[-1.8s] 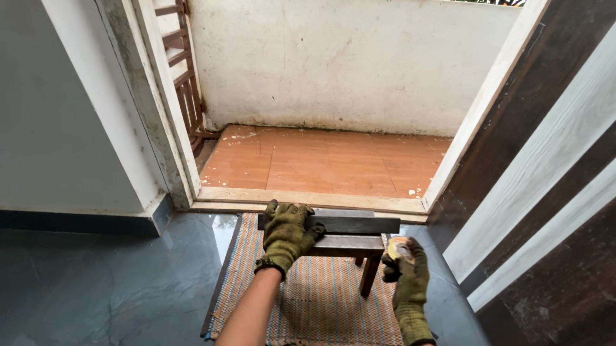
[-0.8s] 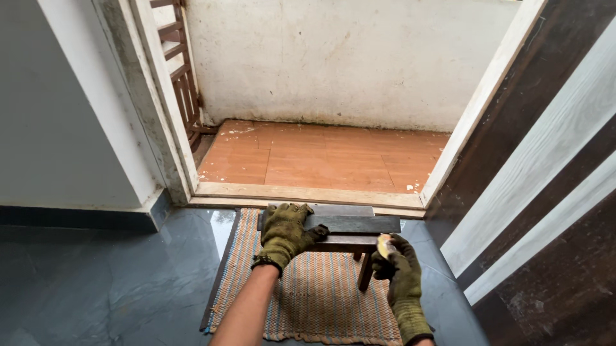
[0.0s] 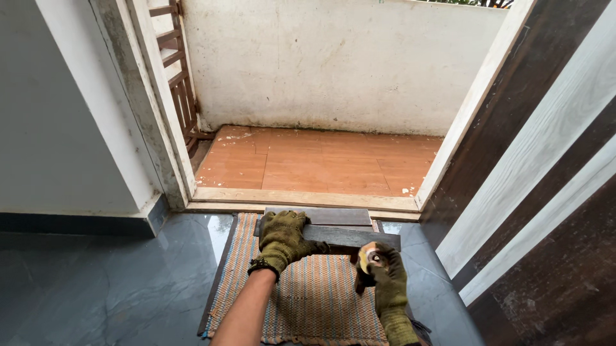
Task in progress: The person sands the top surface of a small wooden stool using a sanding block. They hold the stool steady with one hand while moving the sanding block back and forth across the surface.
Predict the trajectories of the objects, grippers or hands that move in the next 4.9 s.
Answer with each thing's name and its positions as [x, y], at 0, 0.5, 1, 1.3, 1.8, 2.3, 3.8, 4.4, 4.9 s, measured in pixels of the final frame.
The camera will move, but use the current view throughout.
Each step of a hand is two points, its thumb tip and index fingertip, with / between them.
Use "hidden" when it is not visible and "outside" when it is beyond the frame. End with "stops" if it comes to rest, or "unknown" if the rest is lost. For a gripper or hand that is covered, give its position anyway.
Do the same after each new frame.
round yellow sanding disc: [369, 257] [382, 273] [367, 262] [377, 262] [369, 257] [365, 256] [358, 240] [336, 239] [347, 239]
left hand: [329, 250]/[307, 224] [331, 249]/[307, 223] [330, 251]/[306, 224] [331, 251]/[306, 225] [329, 249]/[308, 225] [328, 249]/[308, 225] [317, 243]/[308, 223] [320, 247]/[308, 225] [321, 246]/[309, 225]
right hand: [379, 262]/[383, 246] [386, 266]/[384, 262] [379, 258]/[376, 254] [383, 263]/[382, 258] [374, 258]/[374, 251] [377, 257]/[376, 251] [361, 240]/[360, 233] [353, 239]/[355, 231] [362, 237]/[360, 232]

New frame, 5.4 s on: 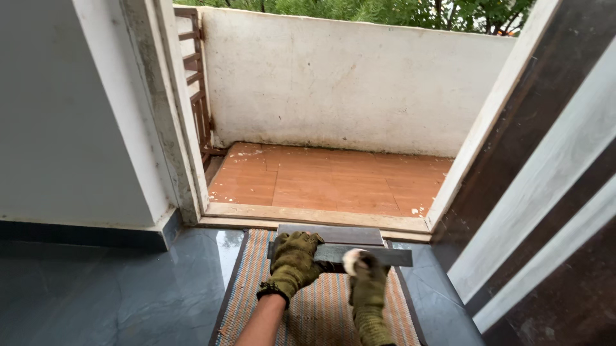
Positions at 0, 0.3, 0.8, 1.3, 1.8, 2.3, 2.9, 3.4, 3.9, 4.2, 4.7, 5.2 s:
round yellow sanding disc: [353, 261] [354, 258] [368, 256] [372, 254] [372, 258] [352, 257] [373, 258] [366, 256] [373, 258] [354, 259] stops
right hand: [375, 258]/[373, 254] [362, 256]/[360, 249] [368, 256]/[365, 250] [369, 255]/[367, 247] [370, 257]/[370, 249] [370, 256]/[367, 248] [372, 257]/[371, 249] [369, 255]/[368, 247] [376, 259]/[375, 251] [371, 259]/[369, 251] [365, 261]/[363, 252] [370, 259]/[369, 251]

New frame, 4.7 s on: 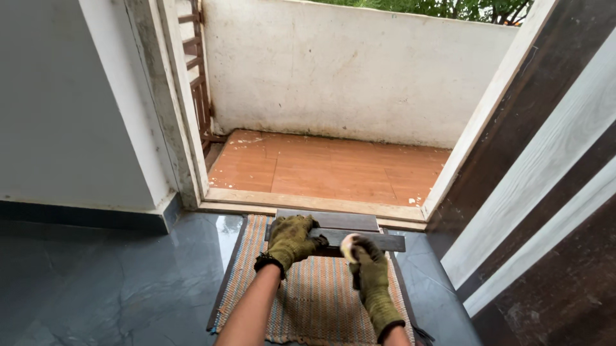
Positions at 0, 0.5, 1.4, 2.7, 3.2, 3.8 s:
round yellow sanding disc: [349, 247] [353, 249] [374, 242] [360, 250] [349, 243] [339, 245]
left hand: [326, 243]/[314, 228] [325, 245]/[315, 227] [324, 243]/[311, 226] [317, 240]/[313, 228] [309, 241]/[314, 227] [310, 247]/[311, 225]
right hand: [363, 249]/[361, 240] [368, 247]/[367, 239] [374, 242]/[372, 235] [368, 251]/[367, 242] [350, 246]/[349, 237] [345, 248]/[340, 239]

